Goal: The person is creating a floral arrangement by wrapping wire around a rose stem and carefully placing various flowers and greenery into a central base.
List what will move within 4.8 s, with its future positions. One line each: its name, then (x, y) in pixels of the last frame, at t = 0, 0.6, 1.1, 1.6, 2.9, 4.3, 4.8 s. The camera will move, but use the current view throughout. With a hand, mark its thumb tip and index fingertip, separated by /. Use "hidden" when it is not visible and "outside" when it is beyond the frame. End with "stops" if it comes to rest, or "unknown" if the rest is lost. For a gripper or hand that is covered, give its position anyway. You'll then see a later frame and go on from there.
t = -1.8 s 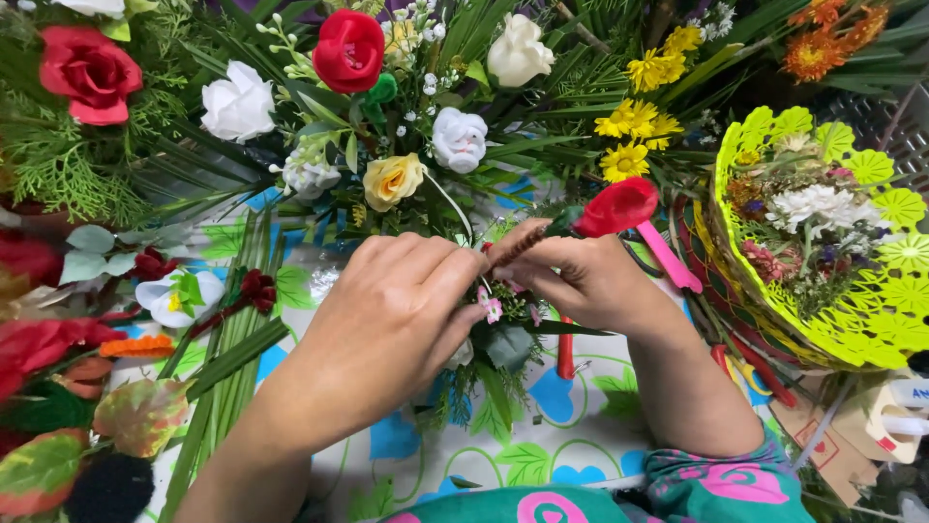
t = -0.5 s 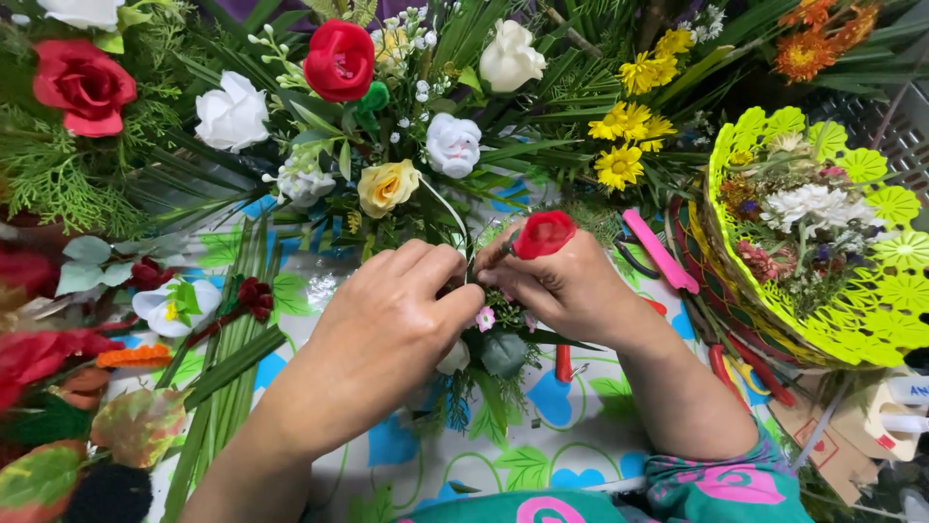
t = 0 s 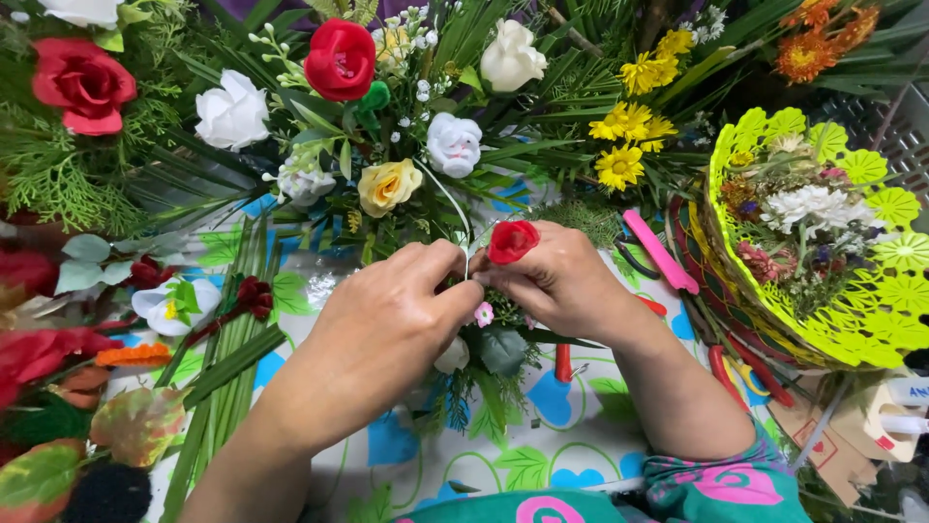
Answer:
small red rose on a stem: (512, 243) (514, 265) (496, 269) (517, 278) (526, 283) (513, 257) (512, 259)
left hand: (449, 317)/(446, 316) (442, 316)/(438, 320) (448, 308)/(439, 312) (468, 321)/(468, 288) (451, 296)/(434, 295) (434, 314)/(435, 246) (458, 289)/(451, 275)
right hand: (481, 277)/(473, 272) (483, 276)/(481, 275) (478, 277)/(479, 278) (497, 272)/(482, 264) (503, 291)/(490, 269) (544, 253)/(530, 236) (495, 276)/(493, 273)

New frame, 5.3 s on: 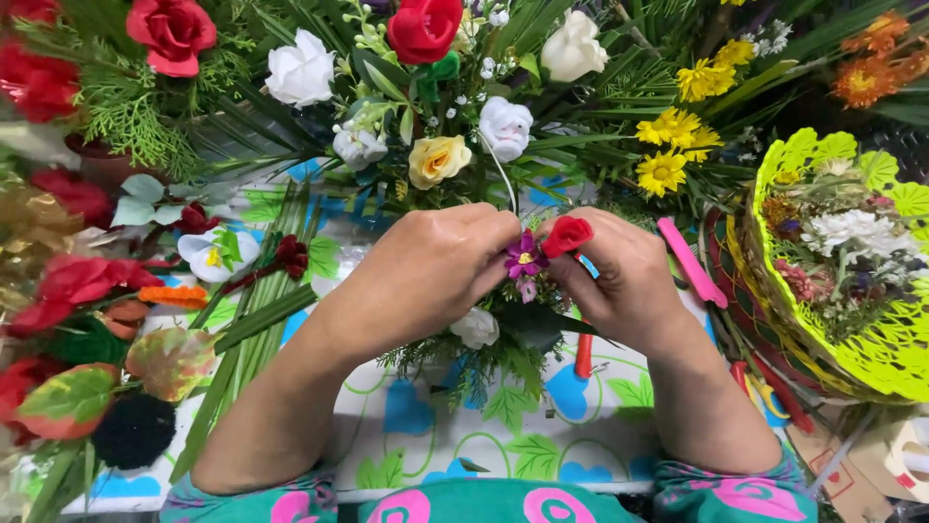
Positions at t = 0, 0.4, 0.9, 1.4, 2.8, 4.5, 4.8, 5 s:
floppy red fabric flower: (84, 283) (84, 283) (84, 283) (84, 283) (84, 283) hidden (136, 258) (144, 252)
small yellow flower sprig: hidden hidden hidden hidden outside hidden hidden (28, 248)
left hand: (511, 262)/(495, 257) (505, 281)/(508, 235) (128, 298)/(165, 296) (128, 310)/(158, 301) (53, 277)/(61, 282) unknown
right hand: (549, 256)/(543, 240) (570, 265)/(566, 211) (643, 240)/(640, 207) (675, 231)/(674, 198) (649, 249)/(641, 202) (614, 232)/(619, 191) (615, 204)/(617, 168) (608, 205)/(609, 173)

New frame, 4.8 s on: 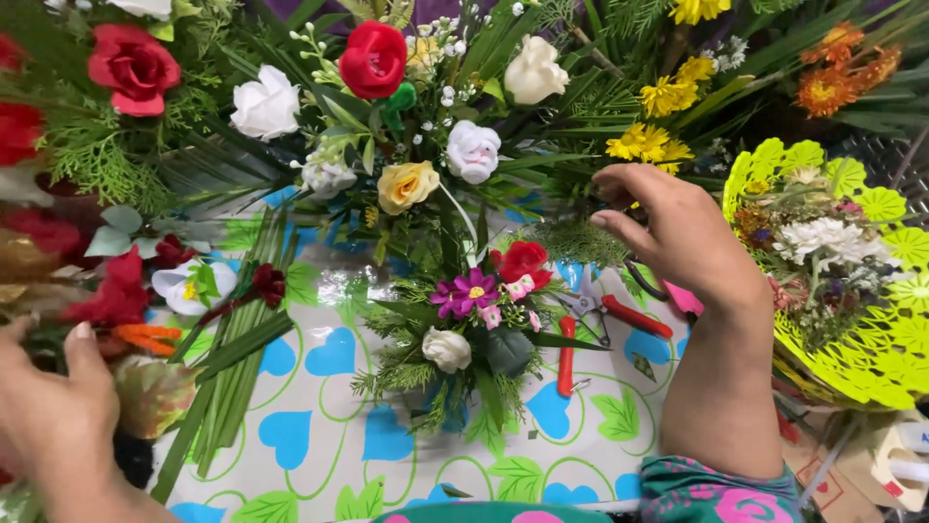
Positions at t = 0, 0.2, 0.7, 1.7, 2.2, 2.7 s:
orange pipe-cleaner flower: (145, 337) (145, 337) (145, 337) (109, 332) (98, 313) (107, 273)
small yellow flower sprig: hidden (10, 286) (28, 284) (4, 272) (37, 269) outside
left hand: (85, 327)/(30, 315) (102, 325)/(63, 308) (106, 331)/(63, 308) (4, 338)/outside outside (48, 335)/outside
right hand: (595, 221)/(595, 185) (588, 222)/(588, 190) (551, 235)/(545, 225) (527, 259)/(527, 238) (517, 256)/(524, 223) (517, 260)/(514, 229)

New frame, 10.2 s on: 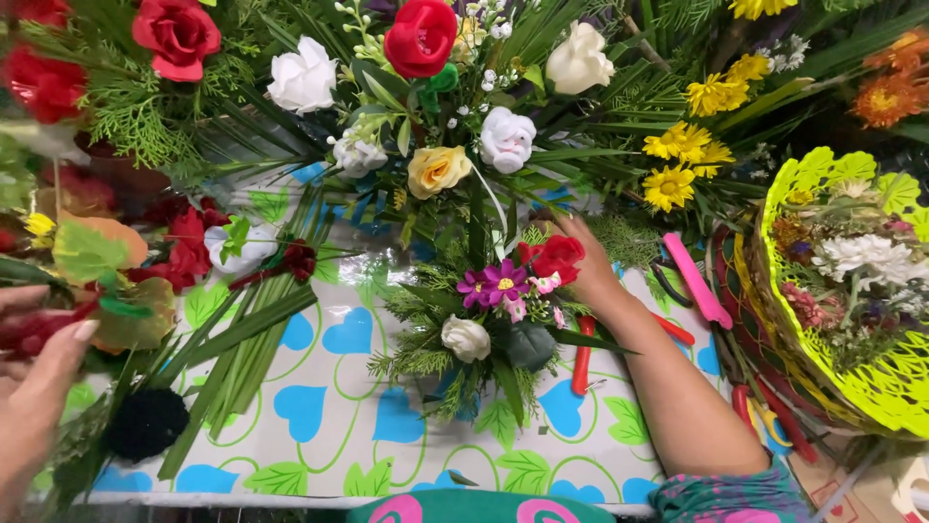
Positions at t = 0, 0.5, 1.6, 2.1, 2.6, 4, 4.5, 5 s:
green and orange leaf sprig: (133, 314) (133, 314) (139, 244) (115, 254) (89, 266) hidden hidden hidden
small yellow flower sprig: (39, 225) (39, 225) (39, 225) (41, 227) (43, 229) hidden hidden (58, 247)
dark red pipe-cleaner flower with green stem: (36, 328) (122, 293) hidden (82, 311) hidden hidden hidden hidden
left hand: (88, 317)/(49, 284) (140, 304)/(124, 253) (153, 314)/(106, 251) unknown

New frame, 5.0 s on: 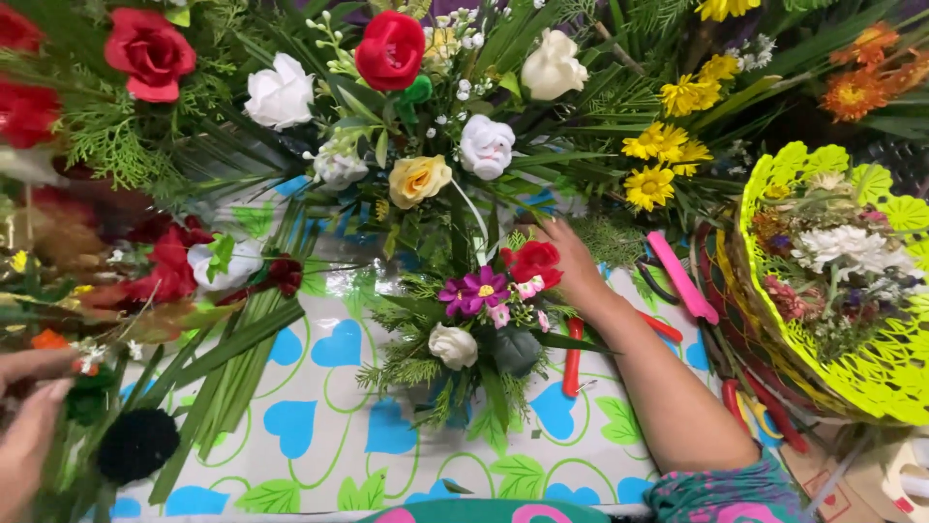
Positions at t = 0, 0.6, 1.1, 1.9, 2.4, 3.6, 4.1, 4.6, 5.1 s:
small sprig with tiny white blossoms: (90, 353) hidden hidden hidden (120, 280) (130, 247) (136, 258) (339, 243) (389, 257)
left hand: (60, 379)/(68, 352) (121, 358)/(109, 278) (120, 378)/(103, 347) (123, 315)/(122, 320) (136, 288)/(113, 272) (133, 255)/(138, 226) (145, 256)/(150, 229) (346, 248)/(347, 227) (388, 254)/(388, 242)

